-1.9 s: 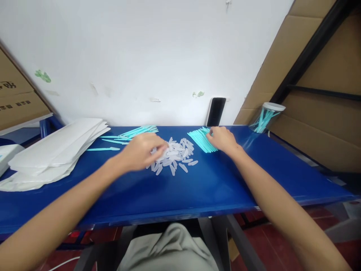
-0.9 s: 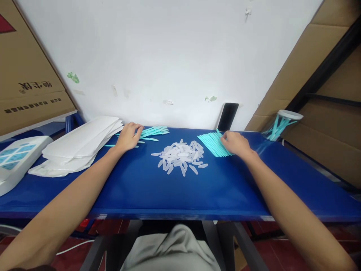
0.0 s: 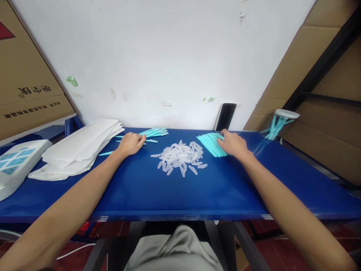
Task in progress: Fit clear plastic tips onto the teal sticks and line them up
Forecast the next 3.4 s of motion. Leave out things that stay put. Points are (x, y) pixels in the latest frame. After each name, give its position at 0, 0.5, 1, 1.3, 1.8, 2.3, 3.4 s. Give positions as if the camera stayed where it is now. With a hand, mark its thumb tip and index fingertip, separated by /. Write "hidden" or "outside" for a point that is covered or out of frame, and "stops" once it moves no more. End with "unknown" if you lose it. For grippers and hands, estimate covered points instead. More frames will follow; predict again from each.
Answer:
teal plastic stick: (114, 152) (132, 156) (185, 157) (173, 158) (180, 150) (181, 149) (217, 135)
left hand: (146, 136)/(139, 147) (170, 158)/(160, 164) unknown
right hand: (220, 139)/(221, 135) (189, 150)/(185, 144) (170, 176)/(171, 179) (177, 160)/(172, 154) (181, 152)/(183, 152) (183, 150)/(184, 153) (218, 136)/(216, 135)

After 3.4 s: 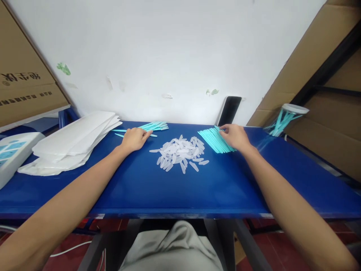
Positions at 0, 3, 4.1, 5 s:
teal plastic stick: (122, 135) (190, 143) (187, 146) (184, 147)
right hand: (221, 132)/(219, 130) (186, 144)/(187, 150) (184, 147)/(185, 153) (184, 147)/(182, 152)

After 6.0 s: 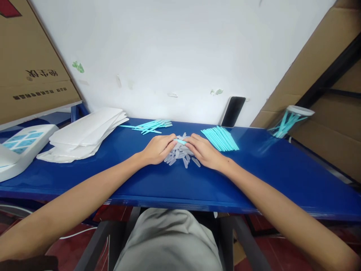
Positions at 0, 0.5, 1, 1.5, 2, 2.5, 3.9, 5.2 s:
teal plastic stick: (182, 142) (183, 142) (182, 143) (215, 119) (228, 126) (226, 128) hidden hidden
teal plastic stick: hidden hidden hidden hidden hidden hidden (171, 140) (181, 145)
left hand: (178, 142)/(174, 148) (178, 142)/(173, 148) (177, 141)/(174, 147) (175, 144)/(170, 150) (156, 134)/(159, 127) (154, 135)/(157, 131) (173, 142)/(178, 139) (178, 144)/(166, 147)
right hand: (186, 144)/(180, 146) (185, 145)/(183, 148) (185, 145)/(183, 147) (218, 123)/(212, 120) (230, 130)/(227, 129) (227, 132)/(225, 129) (186, 146)/(177, 134) (183, 151)/(179, 144)

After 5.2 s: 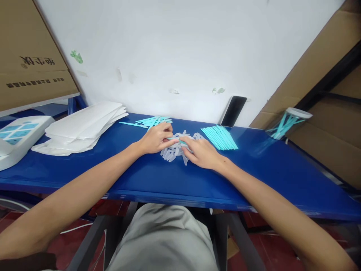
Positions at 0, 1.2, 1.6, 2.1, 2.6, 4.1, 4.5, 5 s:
teal plastic stick: (182, 142) (200, 126) (223, 122) (223, 127) hidden hidden hidden hidden
teal plastic stick: (133, 124) (133, 124) (133, 124) hidden hidden (160, 136) (171, 144) (172, 134)
left hand: (178, 141)/(166, 144) (150, 114)/(146, 124) (167, 130)/(168, 128) (143, 125)/(145, 126) (142, 126)/(140, 123) (163, 134)/(166, 134) (178, 148)/(185, 135) (174, 128)/(161, 139)
right hand: (183, 148)/(179, 141) (204, 128)/(199, 128) (227, 128)/(224, 126) (225, 130)/(222, 127) (224, 133)/(221, 129) (187, 145)/(185, 142) (182, 154)/(179, 152) (187, 143)/(178, 132)

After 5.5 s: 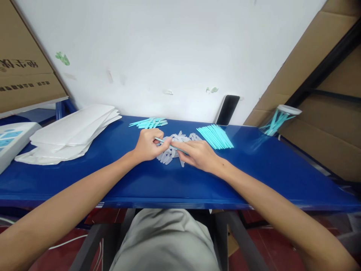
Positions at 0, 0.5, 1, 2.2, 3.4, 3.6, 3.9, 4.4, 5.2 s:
teal plastic stick: (169, 145) (202, 128) (217, 129) hidden hidden hidden hidden hidden hidden
pair of teal plastic sticks: hidden hidden hidden hidden (189, 132) (187, 132) (189, 132) (195, 127) (179, 139)
left hand: (171, 138)/(154, 145) (156, 126)/(144, 136) (163, 133)/(162, 134) (150, 132)/(147, 132) (178, 141)/(177, 146) (177, 140)/(177, 145) (180, 143)/(175, 152) (172, 136)/(174, 137) (173, 133)/(165, 144)
right hand: (181, 150)/(170, 145) (204, 134)/(197, 126) (219, 131)/(216, 125) (224, 131)/(223, 129) (183, 138)/(173, 138) (181, 139)/(174, 142) (180, 138)/(177, 143) (191, 133)/(186, 136) (181, 143)/(178, 143)

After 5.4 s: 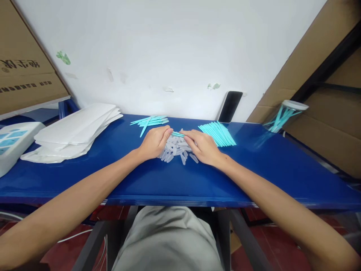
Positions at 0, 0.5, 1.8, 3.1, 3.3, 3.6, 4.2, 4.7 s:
pair of teal plastic sticks: (179, 135) (177, 129) (218, 125) hidden hidden hidden hidden hidden
teal plastic stick: (145, 127) (145, 127) (145, 127) (144, 126) (146, 124) (177, 125) (181, 138) (176, 135)
left hand: (172, 130)/(166, 140) (171, 128)/(167, 136) (169, 136)/(161, 143) (147, 130)/(141, 134) (150, 127)/(146, 133) (167, 134)/(165, 139) (181, 145)/(178, 149) (175, 137)/(170, 138)
right hand: (184, 137)/(178, 135) (187, 133)/(178, 128) (224, 127)/(219, 123) (189, 141)/(187, 146) (184, 142)/(183, 150) (183, 145)/(181, 144) (185, 139)/(178, 140) (185, 143)/(173, 136)

